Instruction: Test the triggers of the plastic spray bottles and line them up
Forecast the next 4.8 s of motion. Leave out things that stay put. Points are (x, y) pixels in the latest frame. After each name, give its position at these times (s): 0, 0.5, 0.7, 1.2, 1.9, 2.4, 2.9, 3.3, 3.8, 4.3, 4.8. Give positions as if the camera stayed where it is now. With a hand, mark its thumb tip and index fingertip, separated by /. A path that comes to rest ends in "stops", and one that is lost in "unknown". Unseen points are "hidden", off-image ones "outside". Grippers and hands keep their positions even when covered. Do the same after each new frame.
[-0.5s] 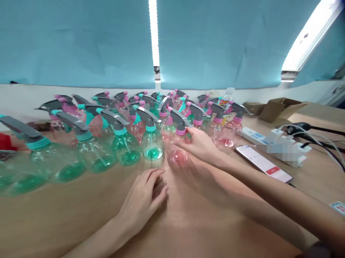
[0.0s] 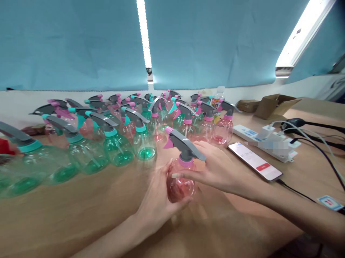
pink spray bottle with grey head: (183, 172) (196, 164) (195, 164) (195, 156) (196, 155) (196, 156) (195, 156) (195, 155) (196, 156) (197, 159) (193, 156)
left hand: (189, 195)/(176, 160) (204, 194)/(188, 156) (198, 190)/(186, 156) (183, 185)/(179, 164) (179, 183)/(180, 166) (179, 183)/(180, 170) stops
right hand: (177, 175)/(183, 158) (183, 152)/(195, 151) (182, 150)/(190, 149) (183, 144)/(180, 141) (185, 144)/(182, 140) (183, 147)/(179, 133) (184, 149)/(178, 135) (183, 148)/(176, 128) (184, 149)/(178, 133) (189, 151)/(183, 142) (183, 151)/(180, 127)

